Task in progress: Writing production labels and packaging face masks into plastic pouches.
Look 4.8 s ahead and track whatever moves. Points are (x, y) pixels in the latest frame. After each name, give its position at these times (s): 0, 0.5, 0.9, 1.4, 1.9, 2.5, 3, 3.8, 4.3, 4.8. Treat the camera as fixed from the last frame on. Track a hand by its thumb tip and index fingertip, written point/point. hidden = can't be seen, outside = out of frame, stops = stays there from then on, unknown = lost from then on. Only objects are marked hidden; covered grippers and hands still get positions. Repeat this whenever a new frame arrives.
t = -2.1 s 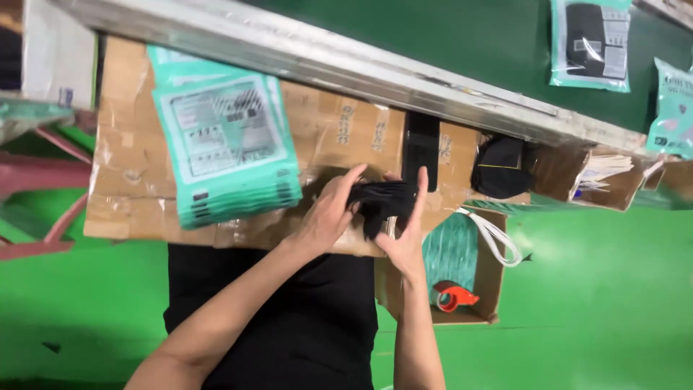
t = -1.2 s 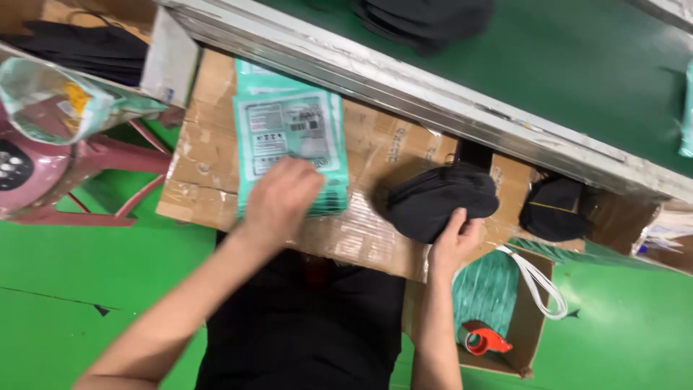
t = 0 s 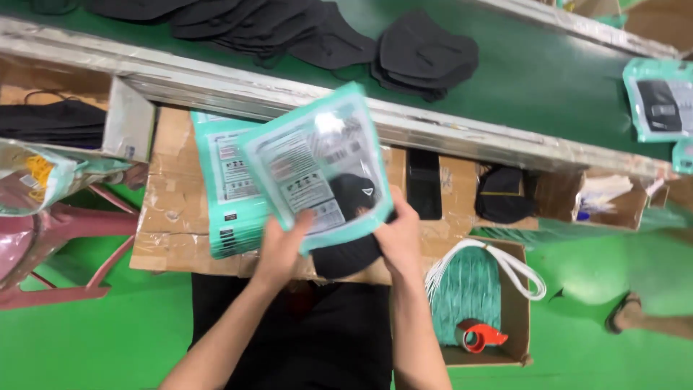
stack of black face masks: (349, 227) (380, 168) (382, 206) (384, 267) (398, 278) (518, 167) hidden hidden hidden hidden
teal plastic pouch: (316, 168) (360, 166) (357, 246) (352, 256) (370, 268) (514, 171) (598, 143) stops
stack of black face masks: (426, 54) (426, 54) (426, 54) (426, 54) (426, 54) (426, 54) (417, 76) (258, 155) (260, 202) (262, 244)
large round cardboard bin: (655, 22) (655, 22) (655, 22) (655, 22) (655, 22) (655, 22) (655, 22) (655, 22) outside outside
left hand: (310, 213)/(316, 202) (377, 233)/(379, 217) (395, 252)/(402, 228) (361, 223)/(372, 218) (389, 234)/(392, 233) (384, 126)/(397, 91) (434, 114)/(460, 80) (257, 164)/(274, 151) unknown
right hand: (364, 208)/(372, 194) (380, 211)/(376, 204) (393, 255)/(401, 239) (452, 242)/(456, 245) (444, 242)/(448, 243) (560, 177)/(567, 183) (621, 231)/(632, 227) (673, 300)/(676, 299) (610, 260)/(613, 261) outside

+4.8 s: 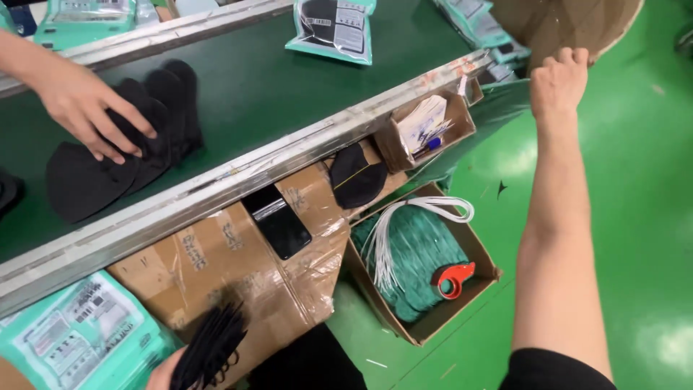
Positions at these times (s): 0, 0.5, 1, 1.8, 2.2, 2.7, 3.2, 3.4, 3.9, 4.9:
stack of black face masks: (211, 344) (245, 302) (233, 292) (255, 288) (279, 251) (175, 344) (157, 363) (154, 367) (161, 298) outside
teal plastic pouch: (84, 334) (84, 334) (84, 334) (84, 334) (70, 352) (77, 358) (35, 351) (57, 365) (118, 318) outside
large round cardboard bin: (563, 27) (132, 224) stops
left hand: (199, 368)/(202, 349) (215, 346)/(192, 312) (226, 330)/(167, 294) (237, 324)/(182, 282) outside outside outside outside outside/(181, 373) outside
right hand: (541, 92)/(543, 93) (285, 302)/(272, 246) (212, 337)/(217, 257) (240, 329)/(242, 259) (279, 262)/(277, 249) (137, 351)/(133, 336) (112, 384)/(115, 365) (112, 383)/(113, 357) (196, 351)/(189, 345) (197, 358)/(212, 354)

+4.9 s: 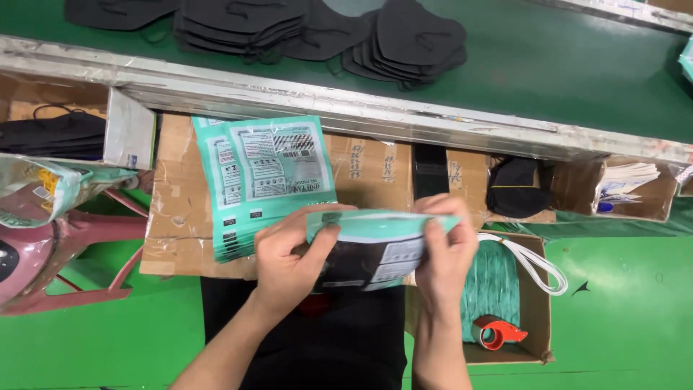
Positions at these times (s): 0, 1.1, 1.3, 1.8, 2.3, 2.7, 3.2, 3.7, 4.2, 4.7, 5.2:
teal plastic pouch: (374, 249) (550, 77) (550, 77) (550, 77) (550, 77) (550, 77) (550, 77) (550, 77) (550, 77) (550, 77) hidden
stack of black face masks: (412, 41) (391, 46) (441, 100) (401, 207) (380, 208) (382, 209) (397, 199) (389, 209) (398, 222) (393, 218) (342, 213)
left hand: (330, 224)/(335, 227) (383, 68)/(389, 53) (408, 108)/(422, 92) (63, 150)/(55, 129) outside outside (173, 183)/(139, 159) (379, 232)/(381, 197) (390, 250)/(373, 183) (379, 242)/(370, 191) (278, 196)/(281, 191)
right hand: (429, 216)/(432, 221) (507, 156)/(527, 138) (459, 168)/(502, 132) (398, 211)/(425, 182) (394, 213)/(401, 198) (394, 216)/(404, 196) (406, 198)/(419, 216) (400, 231)/(411, 206) (390, 240)/(428, 197) (405, 231)/(416, 210) (373, 204)/(374, 196)

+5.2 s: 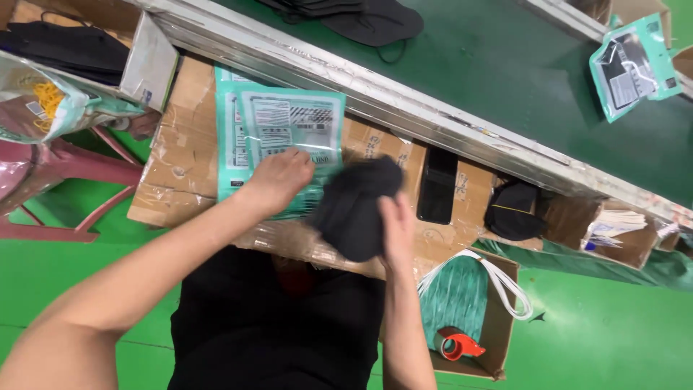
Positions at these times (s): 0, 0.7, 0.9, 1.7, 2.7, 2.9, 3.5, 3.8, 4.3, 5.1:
stack of black face masks: (357, 208) (360, 215) (361, 217) (369, 202) (380, 269) (370, 262) hidden hidden hidden hidden
teal plastic pouch: (292, 139) (345, 149) (340, 156) (375, 197) (385, 257) (374, 250) (675, 145) stops
stack of black face masks: (314, 7) (314, 7) (314, 7) (314, 7) (314, 7) (314, 7) outside (368, 15) (432, 216) (405, 217)
left hand: (297, 178)/(301, 174) (342, 233)/(340, 231) (335, 217)/(329, 197) (375, 287)/(384, 272) (369, 229)/(373, 224) (376, 238)/(377, 235) (300, 8)/outside (370, 40)/(380, 19) (392, 255)/(399, 174) (378, 236)/(376, 190)
right hand: (387, 204)/(388, 197) (376, 210)/(387, 193) (382, 210)/(398, 189) (400, 242)/(411, 223) (440, 235)/(437, 239) (415, 235)/(414, 239) (483, 187)/(514, 170) (440, 209)/(446, 196) (415, 233)/(444, 207) (417, 228)/(426, 213)

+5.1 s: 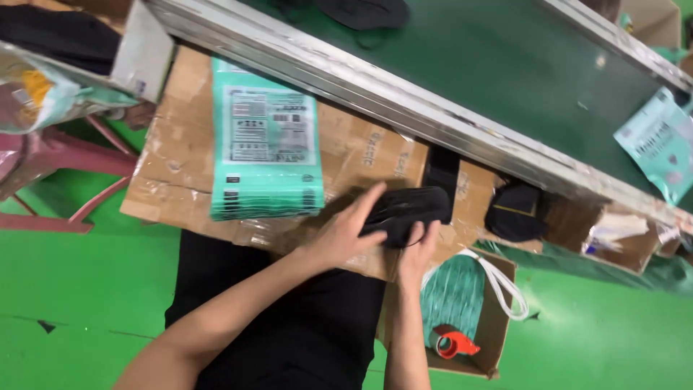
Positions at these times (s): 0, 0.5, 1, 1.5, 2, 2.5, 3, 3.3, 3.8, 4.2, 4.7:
stack of black face masks: (405, 213) (318, 194) (341, 206) (352, 188) (359, 181) (385, 246) (380, 264) (395, 235) hidden hidden hidden
teal plastic pouch: (267, 135) (263, 135) (313, 157) (300, 121) (365, 176) (402, 235) (399, 249) (415, 229) (664, 171) stops
stack of black face masks: outside outside outside outside outside outside outside outside outside (430, 115) (399, 219)
left hand: (378, 232)/(377, 185) (279, 173)/(280, 166) (321, 209)/(328, 196) (327, 194)/(323, 181) (371, 284)/(378, 276) (355, 210)/(361, 198) (363, 223)/(364, 220) (372, 212)/(373, 180) (333, 8)/outside (387, 114)/(408, 102) (378, 258)/(377, 170)
right hand: (417, 224)/(426, 209) (355, 185)/(356, 175) (348, 203)/(364, 195) (373, 206)/(382, 190) (387, 217)/(394, 204) (443, 232)/(457, 222) (425, 226)/(423, 226) (434, 218)/(442, 216) (436, 211)/(460, 192) (435, 214)/(473, 191) (384, 236)/(429, 197)

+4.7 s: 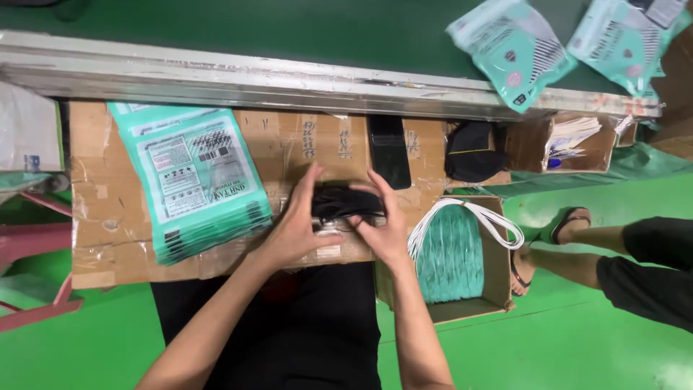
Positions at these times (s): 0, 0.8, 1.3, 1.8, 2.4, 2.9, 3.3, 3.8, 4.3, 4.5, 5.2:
stack of black face masks: (346, 204) (373, 189) (261, 220) (298, 209) (302, 166) (326, 225) (351, 286) (339, 277) hidden hidden hidden
teal plastic pouch: (200, 179) (182, 184) (171, 189) (272, 146) (290, 164) (348, 242) (347, 266) (343, 252) (540, 61) stops
stack of black face masks: hidden hidden outside outside outside outside outside outside outside outside (356, 196)
left hand: (346, 244)/(315, 159) (242, 224)/(244, 211) (224, 209)/(219, 202) (240, 226)/(197, 209) (320, 240)/(321, 223) (321, 257)/(329, 241) (293, 244)/(300, 231) (325, 243)/(326, 238) outside (249, 18)/outside (346, 244)/(316, 162)
right hand: (346, 220)/(377, 168) (391, 191)/(388, 181) (282, 203)/(285, 185) (319, 199)/(328, 183) (329, 208)/(327, 203) (370, 241)/(387, 221) (406, 224)/(407, 226) (374, 233)/(376, 228) (412, 159)/(448, 129) (390, 174)/(403, 150) (352, 219)/(386, 165)

